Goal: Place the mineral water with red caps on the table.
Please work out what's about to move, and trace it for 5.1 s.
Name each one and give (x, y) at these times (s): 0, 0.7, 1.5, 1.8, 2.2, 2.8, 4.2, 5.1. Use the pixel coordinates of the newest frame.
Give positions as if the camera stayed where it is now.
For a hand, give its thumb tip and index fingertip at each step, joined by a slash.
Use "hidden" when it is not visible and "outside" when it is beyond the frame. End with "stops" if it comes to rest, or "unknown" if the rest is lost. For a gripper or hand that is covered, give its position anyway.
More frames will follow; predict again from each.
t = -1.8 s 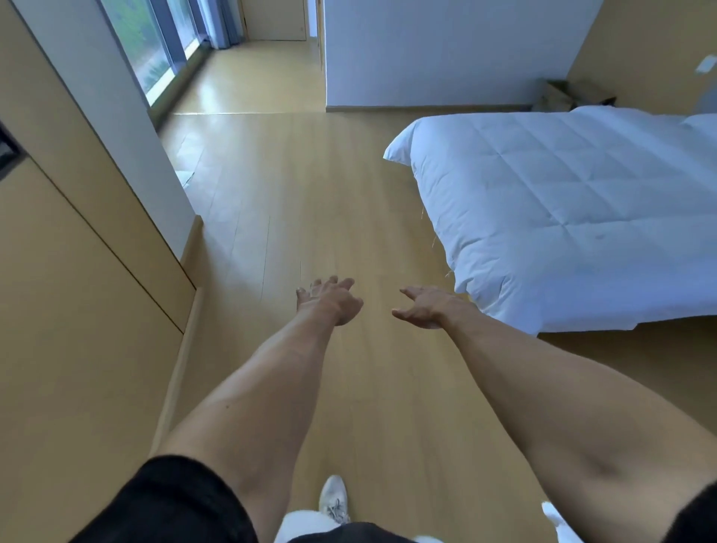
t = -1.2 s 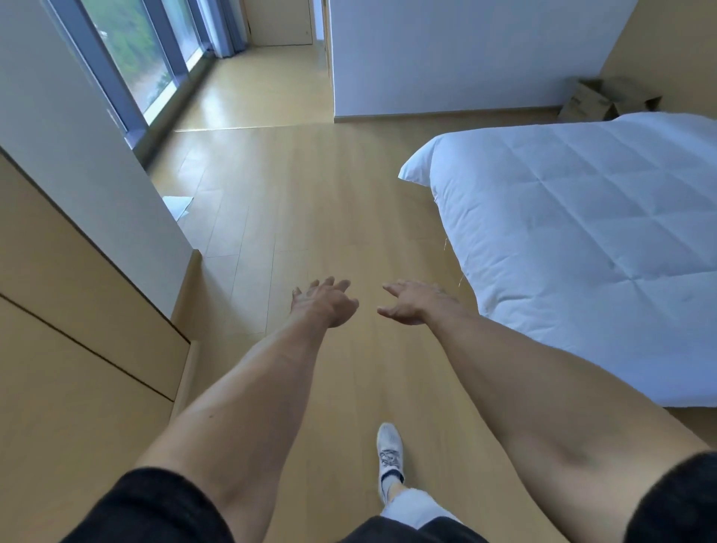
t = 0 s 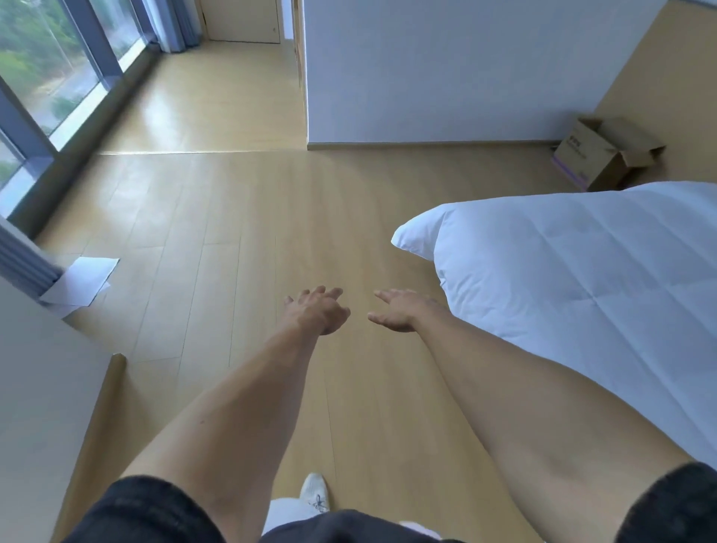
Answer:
left hand: (344, 305)/(338, 287) (301, 190)/(297, 183) (329, 120)/(329, 117) (344, 102)/(348, 101) (366, 93)/(371, 93) (411, 72)/(415, 73) (516, 63)/(522, 64) (573, 63)/(578, 68)
right hand: (370, 313)/(378, 288) (317, 196)/(326, 188) (341, 124)/(350, 122) (350, 103)/(361, 105) (375, 92)/(385, 96) (420, 76)/(429, 81) (519, 69)/(529, 73) (579, 66)/(589, 72)

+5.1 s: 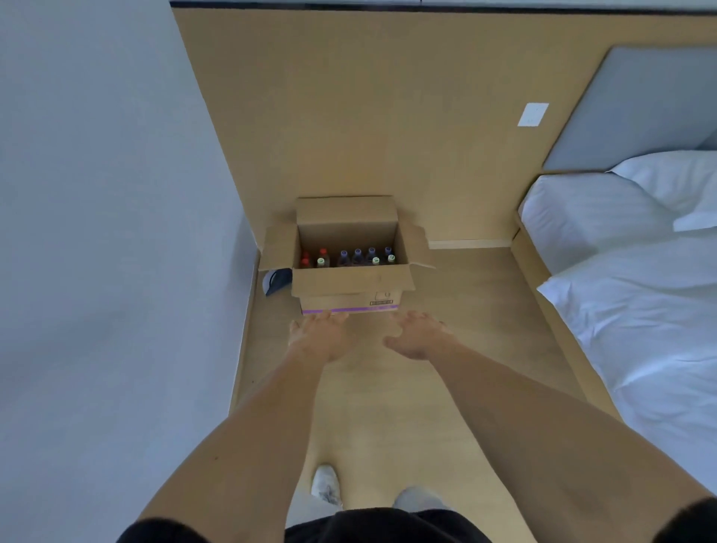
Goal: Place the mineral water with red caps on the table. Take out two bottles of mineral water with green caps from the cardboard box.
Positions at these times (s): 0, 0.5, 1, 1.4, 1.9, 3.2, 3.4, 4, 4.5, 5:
green-label water bottle: (375, 262) (375, 262) (375, 262) (375, 262) (375, 262) (372, 262) (375, 267) (359, 266) (358, 269) (356, 262)
green-label water bottle: (391, 260) (391, 260) (391, 260) (391, 260) (391, 260) (385, 263) (384, 263) (384, 269) (385, 274) (378, 269)
left hand: (344, 333)/(343, 314) (338, 253)/(338, 241) (337, 203)/(333, 198) (338, 202)/(335, 199) (340, 215)/(337, 212) (371, 265)/(370, 257) (375, 269)/(375, 260) (360, 265)/(361, 262) (357, 270)/(359, 263) (357, 265)/(357, 257)
right hand: (382, 338)/(393, 310) (367, 256)/(378, 246) (361, 206)/(367, 201) (365, 201)/(369, 198) (365, 223)/(369, 219) (383, 259)/(381, 252) (384, 259)/(381, 251) (386, 262)/(380, 259) (385, 266)/(385, 266) (385, 261)/(378, 257)

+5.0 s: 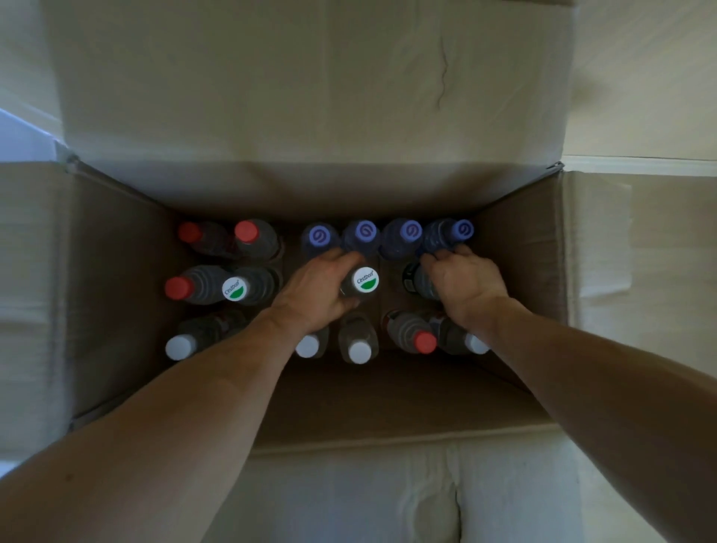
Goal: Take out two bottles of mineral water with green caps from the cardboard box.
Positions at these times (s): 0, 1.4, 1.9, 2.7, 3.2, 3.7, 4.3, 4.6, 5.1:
green-label water bottle: (357, 281) (299, 278) hidden hidden hidden hidden hidden hidden hidden
green-label water bottle: (419, 280) (532, 300) hidden hidden hidden hidden hidden hidden hidden
right hand: (449, 287)/(427, 256) outside/(515, 34) unknown

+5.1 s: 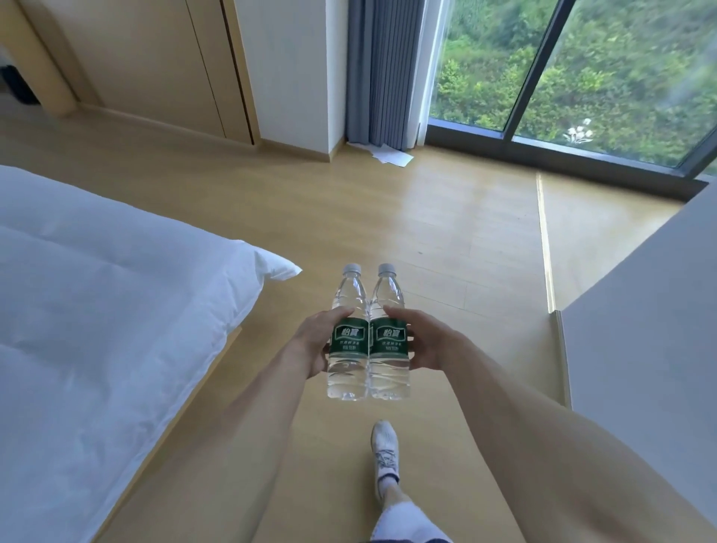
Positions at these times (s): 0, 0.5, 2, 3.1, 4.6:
green-label water bottle: (350, 335) (359, 232) (262, 100) (165, 72) (60, 51)
green-label water bottle: (388, 335) (388, 232) (286, 101) (184, 67) (76, 46)
left hand: (357, 312)/(357, 322) (365, 212)/(365, 226) (262, 85)/(261, 99) (161, 59)/(162, 71) (54, 42)/(56, 49)
right hand: (379, 312)/(379, 328) (380, 215)/(380, 232) (278, 91)/(282, 104) (175, 59)/(181, 69) (66, 40)/(72, 49)

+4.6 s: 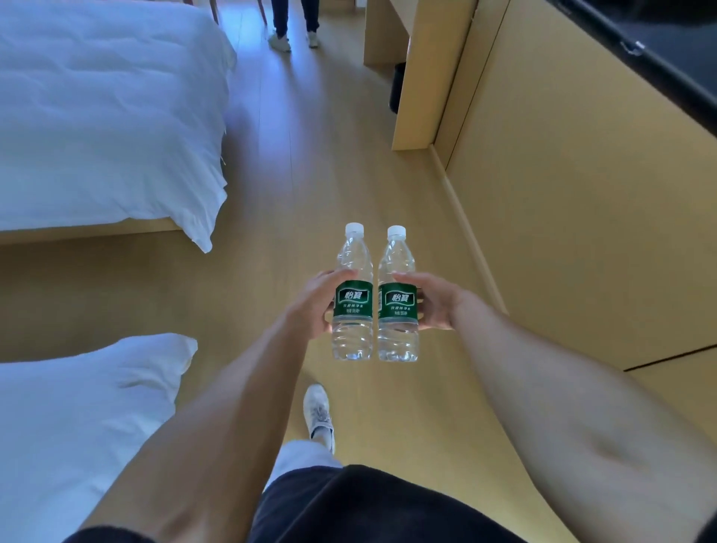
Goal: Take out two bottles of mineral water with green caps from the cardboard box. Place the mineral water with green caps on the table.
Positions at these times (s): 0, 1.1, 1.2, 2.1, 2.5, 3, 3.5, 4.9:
green-label water bottle: (353, 297) (312, 116) (313, 104) (298, 32) (300, 18) outside outside outside
green-label water bottle: (398, 298) (344, 117) (344, 105) (318, 31) (320, 19) outside outside outside
left hand: (358, 274)/(353, 278) (315, 99)/(314, 112) (315, 88)/(314, 101) (299, 18)/(300, 30) (302, 5)/(302, 16) outside outside outside
right hand: (387, 280)/(388, 290) (336, 101)/(339, 118) (336, 89)/(338, 107) (312, 18)/(315, 35) (315, 6)/(317, 22) outside outside outside

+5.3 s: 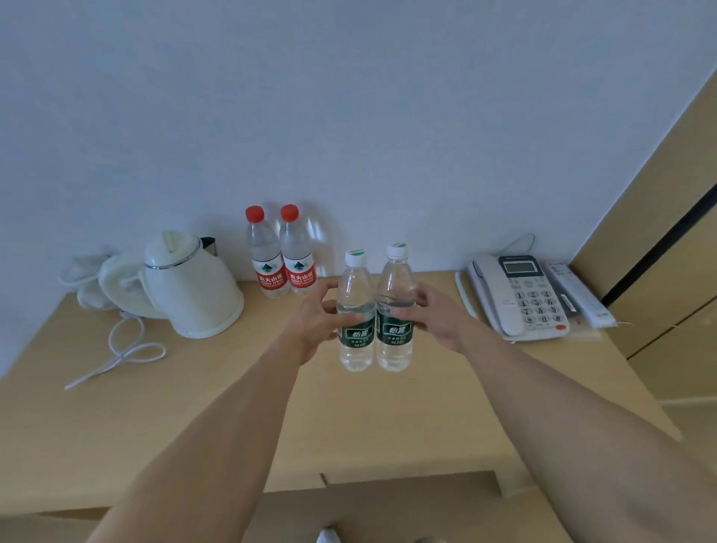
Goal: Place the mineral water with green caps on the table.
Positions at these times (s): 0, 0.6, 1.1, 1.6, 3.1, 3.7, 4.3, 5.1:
green-label water bottle: (356, 317) (342, 302) (341, 300) (341, 298) (329, 250) stops
green-label water bottle: (394, 313) (379, 298) (378, 298) (378, 296) (378, 295) (362, 250) (358, 247) (357, 248)
left hand: (364, 323)/(350, 290) (341, 320)/(335, 282) (351, 295)/(340, 255) (342, 293)/(343, 248) (330, 241)/(327, 201) (297, 234)/(320, 197) (302, 236)/(323, 200) (307, 238)/(324, 201)
right hand: (390, 317)/(394, 295) (380, 318)/(381, 283) (369, 298)/(374, 265) (373, 292)/(379, 257) (377, 289)/(381, 254) (362, 245)/(363, 216) (353, 236)/(365, 223) (351, 237)/(366, 225)

